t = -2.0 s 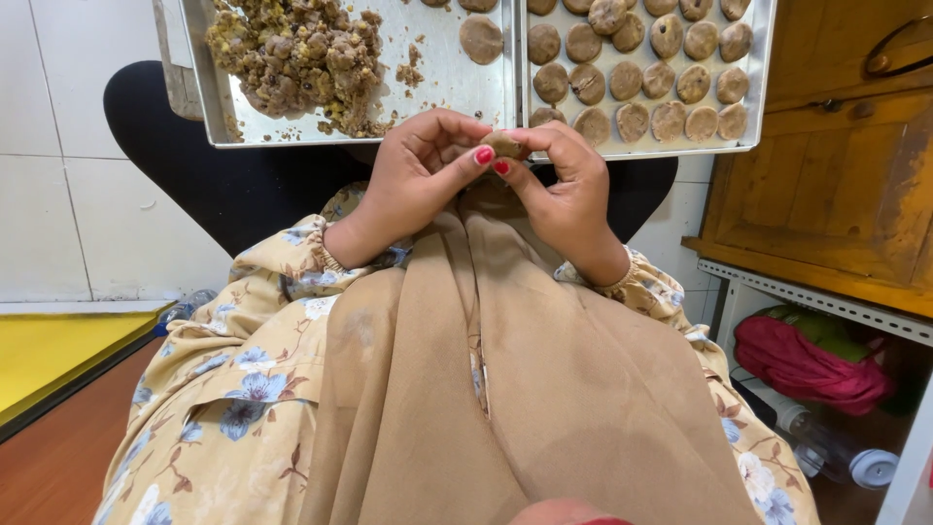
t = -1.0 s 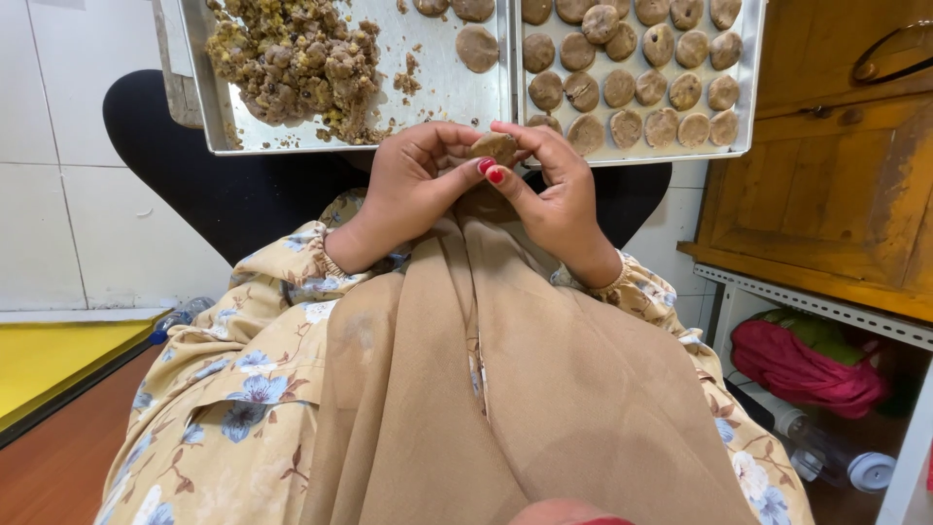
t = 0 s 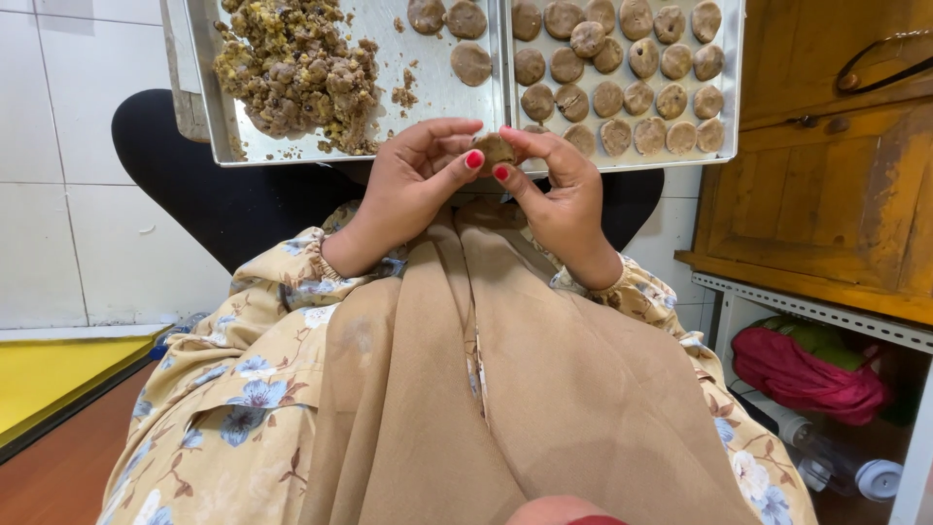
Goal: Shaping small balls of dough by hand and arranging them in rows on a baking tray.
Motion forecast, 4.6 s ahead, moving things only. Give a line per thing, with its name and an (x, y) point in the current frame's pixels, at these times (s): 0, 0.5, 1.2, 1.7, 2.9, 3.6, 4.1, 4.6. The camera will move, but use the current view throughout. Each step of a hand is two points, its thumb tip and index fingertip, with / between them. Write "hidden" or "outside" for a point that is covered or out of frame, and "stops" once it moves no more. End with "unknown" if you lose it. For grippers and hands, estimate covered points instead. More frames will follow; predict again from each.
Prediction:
left hand: (477, 157)/(477, 123) (468, 150)/(470, 128) (478, 170)/(479, 129) (476, 169)/(478, 149) (463, 144)/(480, 137) (461, 145)/(473, 127) (469, 153)/(473, 137) (488, 162)/(482, 132)
right hand: (488, 168)/(501, 129) (495, 174)/(511, 122) (492, 170)/(499, 144) (489, 173)/(491, 145) (496, 167)/(501, 136) (487, 180)/(517, 106) (478, 192)/(504, 117) (506, 164)/(515, 147)

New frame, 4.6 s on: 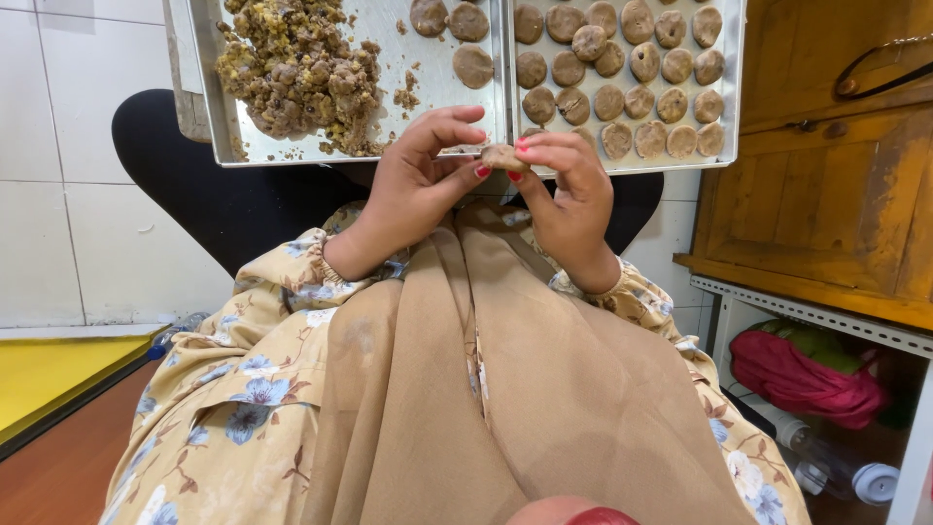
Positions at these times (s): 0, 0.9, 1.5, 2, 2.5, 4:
flat round brown dough disc: (503, 157) (660, 81) (600, 120) stops
left hand: (488, 164)/(483, 134) (404, 136)/(417, 100) (379, 95)/(390, 77) (372, 90)/(386, 75) (292, 69)/(332, 83) (261, 63)/(310, 74)
right hand: (506, 166)/(515, 149) (656, 85)/(681, 59) (619, 107)/(623, 86) (614, 123)/(616, 105) (467, 127)/(460, 99) (402, 108)/(392, 96)

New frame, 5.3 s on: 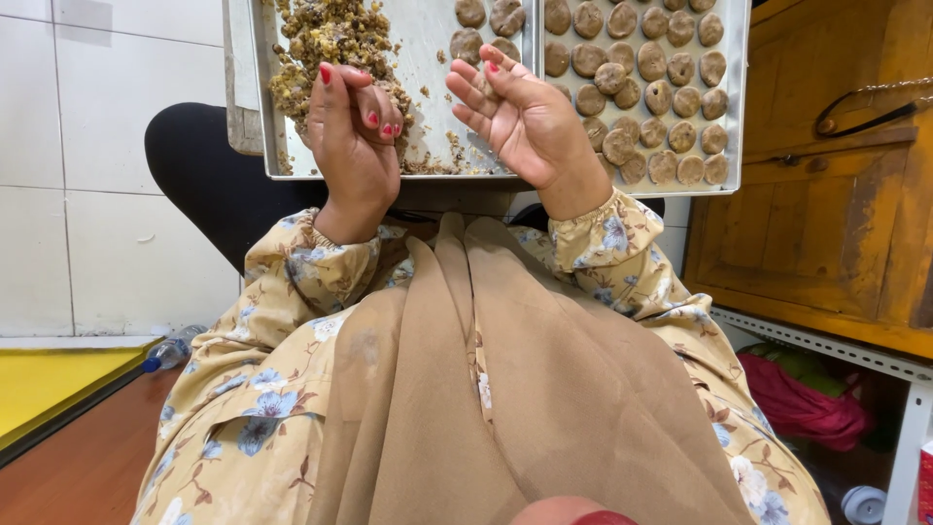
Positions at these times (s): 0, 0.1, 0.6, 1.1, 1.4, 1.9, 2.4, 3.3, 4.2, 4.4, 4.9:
rounded piece of brown dough: (487, 80) (493, 83) (502, 107) (475, 89) (457, 144) hidden hidden hidden hidden hidden hidden
left hand: (324, 79)/(362, 88) (323, 77)/(362, 88) (321, 78)/(361, 91) (351, 69)/(370, 34) (412, 54)/(468, 9) (353, 93)/(413, 9) (410, 74)/(463, 1) (322, 29)/(376, 59) (319, 33)/(346, 27) (278, 37)/(309, 34) (312, 61)/(353, 78)
right hand: (498, 71)/(487, 51) (505, 61)/(475, 55) (499, 67)/(472, 52) (475, 77)/(462, 39) (482, 98)/outside (470, 69)/outside (473, 76)/outside (473, 121)/(473, 75) (438, 142)/(435, 79) (431, 150)/(427, 100) (417, 123)/(414, 118)

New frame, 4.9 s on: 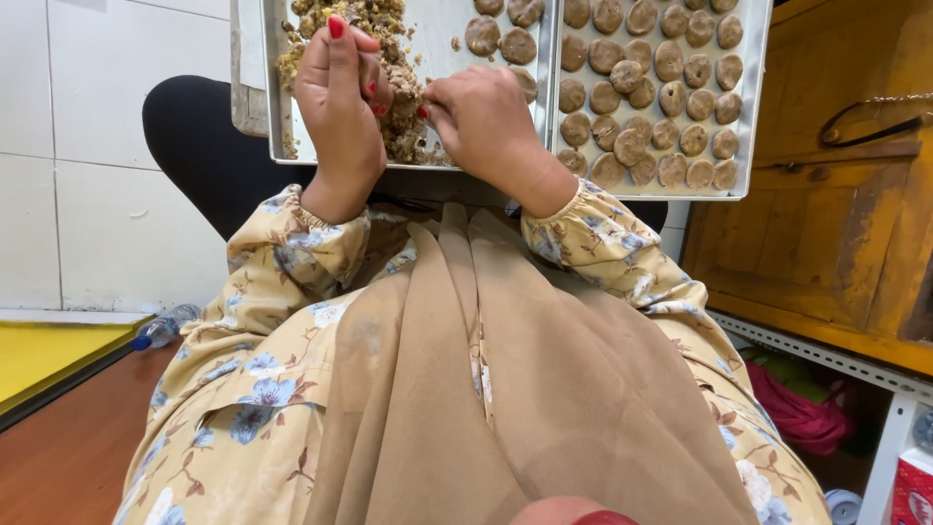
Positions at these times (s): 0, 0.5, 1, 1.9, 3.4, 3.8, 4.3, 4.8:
left hand: (333, 36)/(373, 57) (356, 20)/outside (355, 23)/(374, 16) (353, 24)/(371, 18) (353, 27)/(369, 22) (338, 65)/(347, 54) (334, 55)/(338, 45) (333, 56)/(338, 45)
right hand: (434, 108)/(431, 103) (462, 97)/(468, 98) (463, 128)/(460, 125) (460, 114)/(456, 91) (450, 135)/(463, 108) (322, 157)/(380, 161) (350, 185)/(368, 201) (455, 126)/(477, 124)

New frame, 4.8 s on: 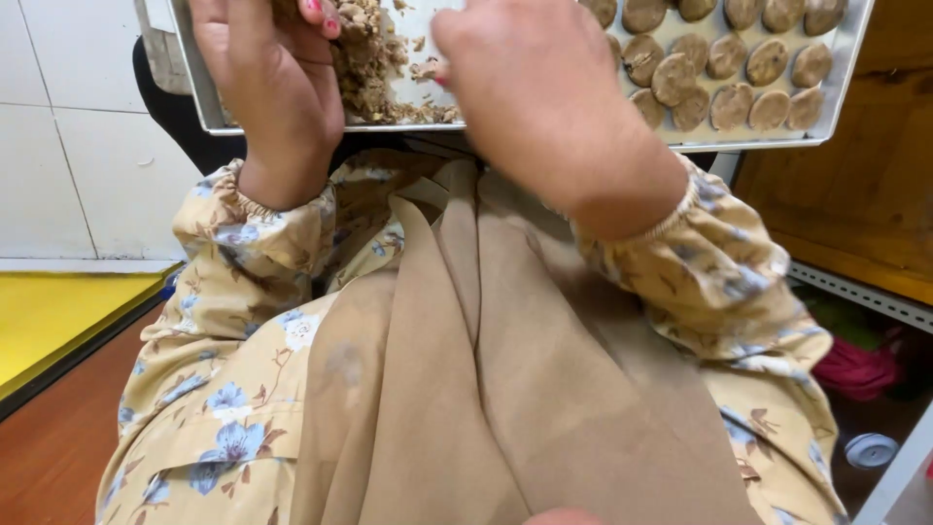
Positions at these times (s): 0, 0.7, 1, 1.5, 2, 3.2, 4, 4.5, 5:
rounded piece of brown dough: hidden (366, 3) (435, 58) (464, 93) (489, 123) (469, 186) (491, 151) (506, 128) (527, 147)
small ragged dough scrap: (429, 70) (469, 42) hidden hidden hidden hidden hidden hidden hidden
left hand: outside outside (479, 57)/outside (443, 68)/outside (425, 54)/outside (335, 76)/outside (371, 52)/outside (493, 55)/(564, 7) (541, 112)/(566, 23)
right hand: (436, 63)/(467, 57) (481, 65)/(483, 36) (470, 82)/(465, 58) (519, 27)/outside outside (481, 138)/outside (453, 153)/(501, 6) (500, 142)/(503, 103) (496, 169)/(543, 73)

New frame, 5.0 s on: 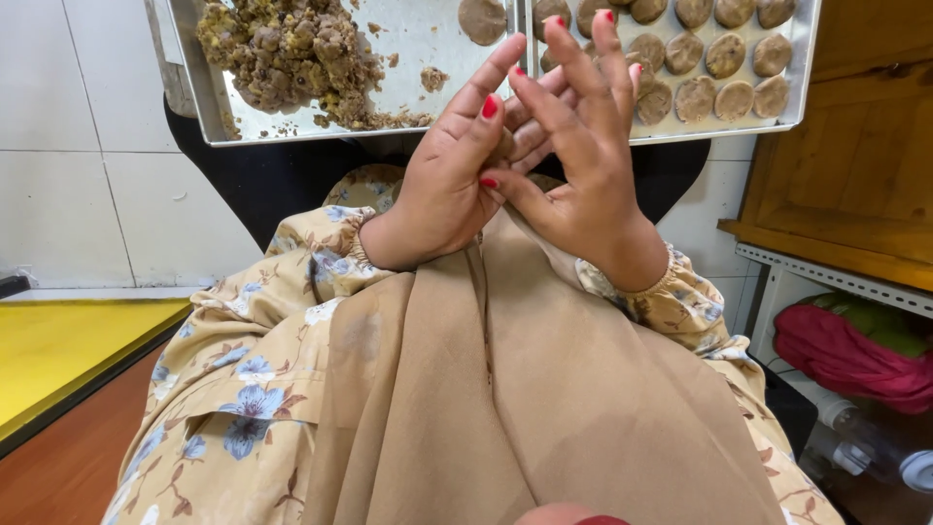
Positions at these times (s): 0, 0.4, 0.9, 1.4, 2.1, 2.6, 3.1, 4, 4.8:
rounded piece of brown dough: (497, 146) (471, 163) (474, 173) (478, 183) (494, 144) (524, 134) (521, 142) (505, 147) (506, 153)
left hand: (503, 111)/(525, 38) (443, 78)/(508, 33) (405, 92)/(502, 52) (367, 84)/(481, 11) (340, 59)/outside (496, 155)/(502, 120) (505, 157)/(506, 126) (493, 159)/(495, 129) (506, 164)/(505, 124)
right hand: (471, 168)/(504, 78) (469, 174)/(457, 128) (436, 120)/(451, 3) (528, 58)/outside (471, 164)/(489, 135) (526, 153)/(534, 117) (509, 161)/(526, 112) (503, 185)/(512, 113) (512, 181)/(533, 104)

